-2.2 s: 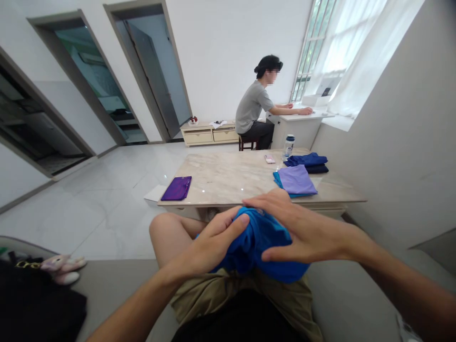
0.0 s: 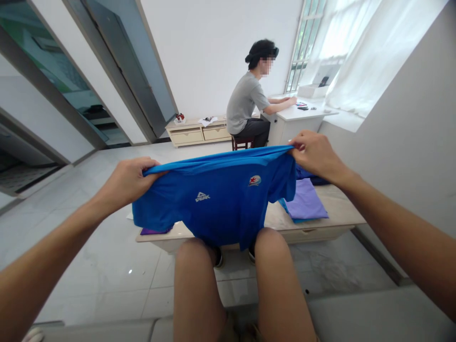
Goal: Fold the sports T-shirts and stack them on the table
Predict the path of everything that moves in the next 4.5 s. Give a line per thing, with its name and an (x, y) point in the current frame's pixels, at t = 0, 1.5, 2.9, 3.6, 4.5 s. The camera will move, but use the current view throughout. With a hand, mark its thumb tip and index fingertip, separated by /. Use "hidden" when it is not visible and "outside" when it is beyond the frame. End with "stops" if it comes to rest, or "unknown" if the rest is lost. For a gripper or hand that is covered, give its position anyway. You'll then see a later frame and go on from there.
bright blue sports T-shirt with white logos: (222, 195) (225, 207) (228, 212) (235, 216) (239, 212)
left hand: (173, 168)/(163, 178) (213, 190)/(210, 183) (184, 235)/(187, 234) (185, 204)/(187, 198) (196, 228)/(194, 230)
right hand: (291, 149)/(285, 152) (234, 190)/(234, 183) (262, 212)/(266, 216) (263, 201)/(264, 202) (262, 206)/(262, 203)

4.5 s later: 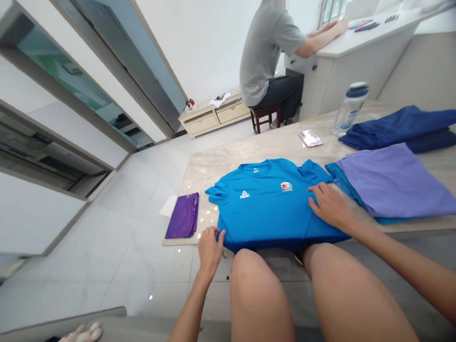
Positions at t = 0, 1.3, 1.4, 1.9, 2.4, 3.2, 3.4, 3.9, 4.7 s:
bright blue sports T-shirt with white logos: (274, 207) (268, 213) (269, 212) (255, 232) (257, 331) (255, 220) (260, 228) (270, 232) (255, 203)
left hand: (221, 231)/(219, 233) (228, 193)/(225, 195) (226, 193)/(224, 196) (102, 177)/(94, 178) (124, 330)/(146, 308) (104, 184)/(114, 198) (105, 183)/(101, 212) (150, 218)/(149, 213) (226, 171)/(225, 163)
right hand: (309, 197)/(307, 192) (290, 177)/(294, 178) (291, 174)/(293, 174) (400, 107)/(366, 105) outside/(436, 277) outside outside outside (278, 155)/(276, 149)

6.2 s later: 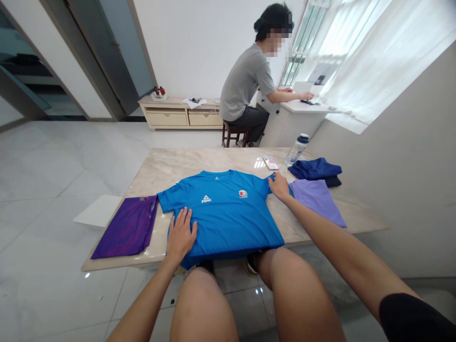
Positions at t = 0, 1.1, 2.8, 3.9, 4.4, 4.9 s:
bright blue sports T-shirt with white logos: (224, 215) (223, 217) (226, 220) (227, 220) (228, 208) (235, 195)
left hand: (195, 221)/(191, 209) (195, 222)/(192, 209) (172, 211)/(168, 212) (196, 188)/(189, 181) (196, 163)/(194, 161) (192, 185)/(193, 184)
right hand: (268, 178)/(270, 176) (248, 201)/(244, 202) (268, 207)/(265, 202) (251, 187)/(254, 181) (249, 157)/(253, 156) (264, 181)/(260, 181)

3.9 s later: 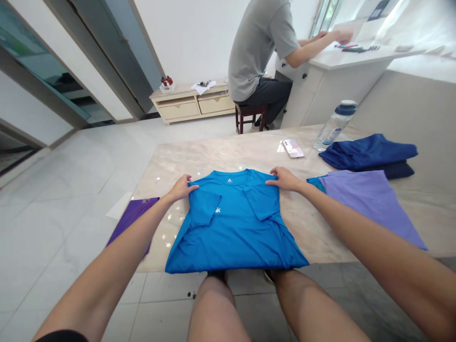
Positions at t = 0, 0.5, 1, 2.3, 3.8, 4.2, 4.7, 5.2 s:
bright blue sports T-shirt with white logos: (235, 223) (235, 209) (240, 196) (240, 209) (235, 217) (233, 215) (245, 231) (227, 227)
left hand: (199, 185)/(193, 178) (196, 158)/(194, 156) (190, 185)/(192, 184) (191, 244)/(193, 246) (267, 233)/(271, 233) (306, 228)/(298, 220) (319, 250)/(310, 258) (234, 228)/(234, 227)
right hand: (266, 181)/(270, 173) (260, 144)/(267, 142) (281, 175)/(277, 175) (297, 232)/(297, 235) (305, 193)/(295, 189) (313, 205)/(305, 205) (289, 197)/(293, 200) (246, 180)/(248, 182)

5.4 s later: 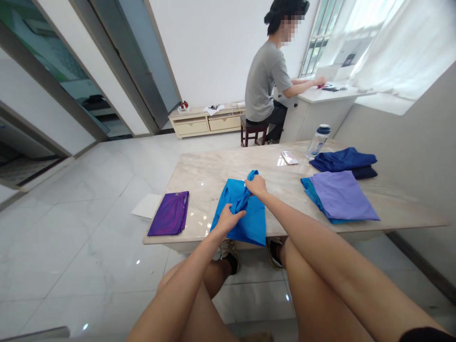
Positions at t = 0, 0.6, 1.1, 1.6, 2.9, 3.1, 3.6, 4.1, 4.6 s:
bright blue sports T-shirt with white logos: (242, 211) (241, 211) (238, 210) (239, 211) (252, 189) (254, 199) (254, 208) (254, 209) (360, 194)
left hand: (241, 209)/(235, 205) (223, 210)/(222, 217) (213, 215)/(213, 217) (225, 199)/(220, 200) (228, 174)/(219, 181) (230, 183)/(224, 187) (245, 227)/(243, 219) (246, 214)/(242, 215) (266, 209)/(262, 212)
right hand: (245, 181)/(246, 184) (233, 182)/(233, 186) (251, 192)/(253, 196) (251, 205)/(256, 209) (270, 160)/(271, 165) (272, 171)/(275, 169) (271, 191)/(275, 195) (259, 197)/(269, 197) (354, 174)/(378, 182)

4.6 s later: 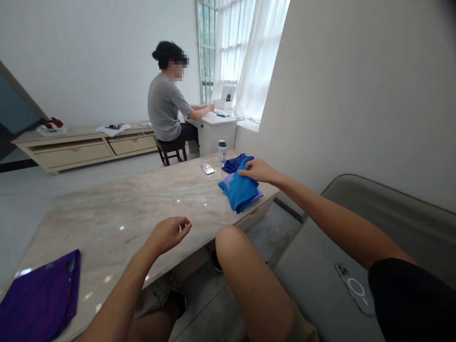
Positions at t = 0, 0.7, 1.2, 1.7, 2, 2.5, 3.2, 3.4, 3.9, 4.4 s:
bright blue sports T-shirt with white logos: (242, 186) (250, 163) (243, 182) (242, 182) (242, 181) (242, 182) (238, 178) (237, 186) stops
left hand: (190, 225)/(189, 230) (183, 227)/(180, 232) (194, 218)/(191, 225) (196, 219)/(194, 225) (189, 221)/(186, 227) (181, 226)/(177, 233) (178, 228)/(175, 236) (178, 227)/(175, 236) (191, 216)/(189, 223) (185, 213)/(183, 218)
right hand: (237, 174)/(248, 176) (263, 162)/(265, 164) (258, 192)/(255, 189) (252, 199)/(246, 194) (251, 196)/(248, 196) (252, 196)/(248, 197) (246, 189)/(244, 188) (242, 191)/(242, 190) (232, 189)/(233, 180) (251, 233)/(243, 222)

